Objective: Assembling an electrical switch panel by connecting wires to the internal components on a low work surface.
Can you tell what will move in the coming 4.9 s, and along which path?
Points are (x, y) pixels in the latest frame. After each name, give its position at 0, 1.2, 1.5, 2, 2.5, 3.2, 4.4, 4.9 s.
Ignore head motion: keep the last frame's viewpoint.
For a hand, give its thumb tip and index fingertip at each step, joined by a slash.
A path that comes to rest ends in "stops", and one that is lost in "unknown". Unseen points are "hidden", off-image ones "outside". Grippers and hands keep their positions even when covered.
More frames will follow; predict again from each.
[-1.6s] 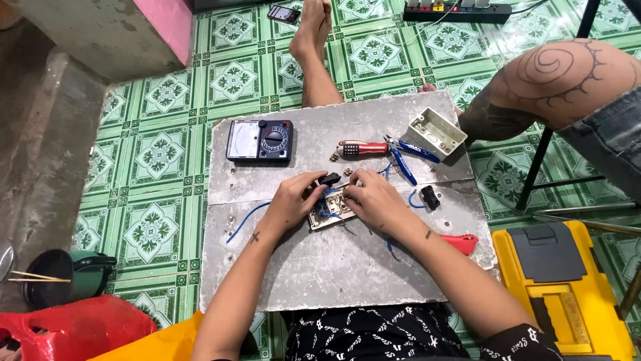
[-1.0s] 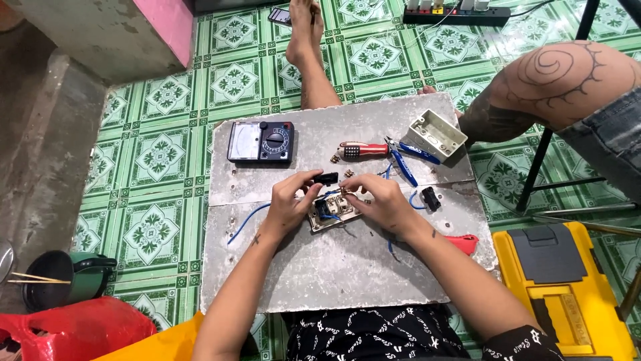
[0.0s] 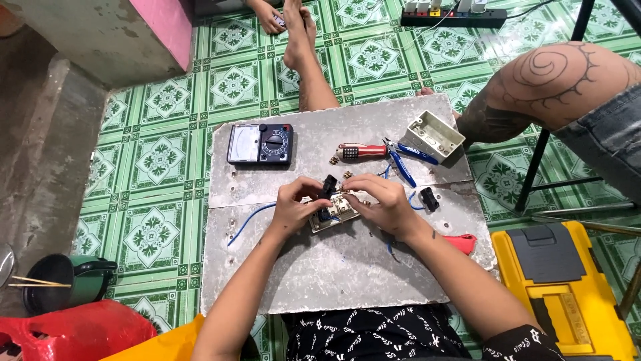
black switch module: (329, 187) (334, 197) (334, 195) (329, 189) (317, 185) (315, 191) (325, 196) (329, 204)
left hand: (334, 203)/(322, 189) (339, 207)/(330, 200) (337, 208)/(331, 200) (331, 200)/(333, 172) (329, 194)/(312, 174) (333, 197)/(308, 179) (340, 202)/(320, 193) (343, 214)/(325, 202)
right hand: (345, 192)/(345, 189) (346, 193)/(346, 193) (345, 194)/(347, 193) (343, 190)/(340, 192) (368, 188)/(347, 175) (358, 189)/(349, 187) (345, 191)/(342, 191) (343, 197)/(339, 197)

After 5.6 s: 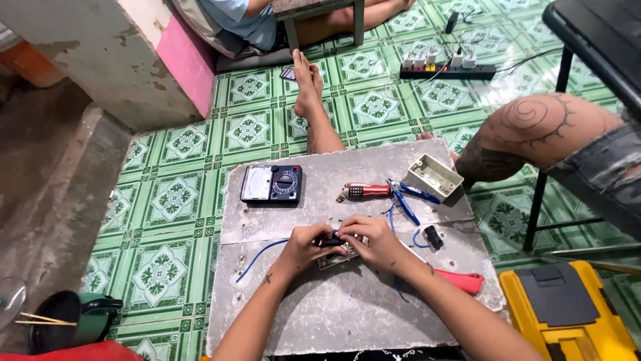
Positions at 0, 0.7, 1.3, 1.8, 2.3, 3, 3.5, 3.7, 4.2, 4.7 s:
cream switch panel with blue wires: (340, 254) (340, 254) (334, 246) (334, 243) (329, 226) (325, 223) (330, 231) stops
black switch module: (332, 240) (331, 239) (346, 231) (350, 234) (353, 222) (349, 225) (336, 228) (338, 229) (337, 230) (336, 236)
left hand: (344, 249)/(330, 238) (339, 243)/(321, 217) (335, 276)/(331, 219) (325, 269)/(328, 228) (327, 248)/(318, 208) (321, 242)/(308, 202) (330, 250)/(316, 212) (334, 252)/(319, 214) (332, 253)/(320, 218) (327, 258)/(322, 217)
right hand: (343, 235)/(338, 236) (342, 247)/(342, 237) (347, 245)/(351, 231) (350, 248)/(351, 234) (351, 236)/(358, 218) (347, 238)/(354, 224) (340, 241)/(342, 227) (341, 240)/(340, 227) (337, 239)/(337, 228) (337, 248)/(336, 233)

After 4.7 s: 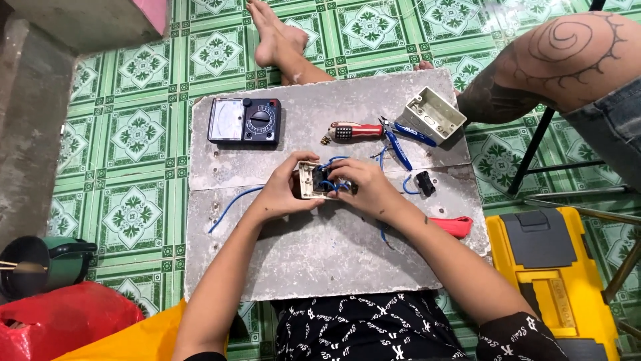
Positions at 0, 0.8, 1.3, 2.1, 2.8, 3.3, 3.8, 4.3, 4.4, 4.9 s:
left hand: (320, 203)/(315, 158) (317, 210)/(325, 161) (315, 209)/(321, 161) (316, 209)/(321, 161) (316, 209)/(321, 161) (323, 203)/(321, 159) (324, 203)/(322, 161) (324, 200)/(319, 170) stops
right hand: (331, 192)/(330, 176) (353, 183)/(340, 175) (341, 234)/(342, 230) (336, 248)/(337, 246) (336, 237)/(339, 237) (339, 246)/(340, 243) (336, 242)/(340, 237) (338, 235)/(338, 233) (338, 241)/(338, 237) (336, 254)/(338, 250)

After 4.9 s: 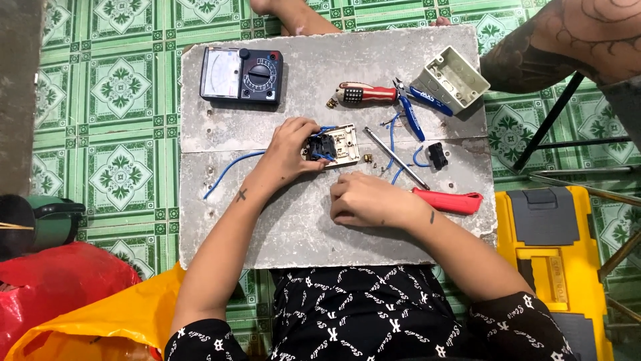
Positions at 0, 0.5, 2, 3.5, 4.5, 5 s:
left hand: (325, 166)/(320, 132) (325, 166)/(321, 133) (326, 165)/(320, 132) (326, 167)/(321, 133) (327, 168)/(322, 132) (328, 163)/(319, 119)
right hand: (337, 222)/(339, 219) (336, 207)/(339, 202) (344, 194)/(345, 195) (351, 221)/(342, 207) (350, 161)/(346, 158) (339, 133)/(334, 135)

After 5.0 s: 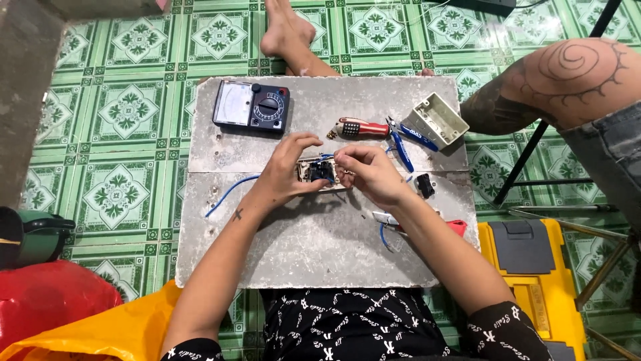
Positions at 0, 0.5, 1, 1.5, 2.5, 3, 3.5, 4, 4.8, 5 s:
left hand: (328, 184)/(323, 144) (332, 169)/(331, 164) (331, 168)/(329, 170) (327, 164)/(328, 167) (328, 169)/(331, 172) (330, 174)/(332, 174) (329, 172)/(332, 169) (317, 190)/(329, 153) stops
right hand: (340, 158)/(335, 160) (334, 164)/(328, 166) (335, 167)/(335, 170) (339, 164)/(330, 169) (337, 172)/(337, 171) (340, 170)/(336, 171) (339, 172)/(342, 171) (343, 184)/(344, 177) (340, 186)/(343, 182) (342, 187)/(340, 183)

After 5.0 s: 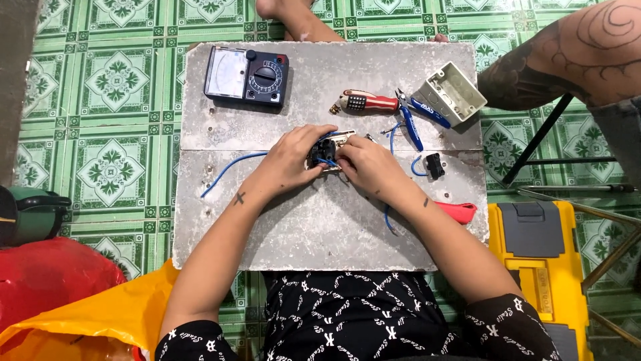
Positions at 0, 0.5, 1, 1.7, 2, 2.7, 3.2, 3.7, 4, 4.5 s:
black switch module: (329, 150) (330, 150) (322, 143) (320, 141) (321, 143) (325, 145) stops
left hand: (322, 169)/(334, 127) (321, 170)/(333, 126) (316, 161)/(325, 117) (315, 160)/(322, 117) (314, 161)/(324, 118) (318, 164)/(330, 119) (318, 164)/(330, 120) stops
right hand: (344, 164)/(342, 160) (350, 162)/(344, 157) (351, 169)/(348, 163) (339, 178)/(341, 175) (343, 174)/(345, 169) (336, 158)/(339, 153) (338, 158)/(338, 154) (342, 159)/(339, 154) (339, 160)/(338, 154) (342, 158)/(345, 151)

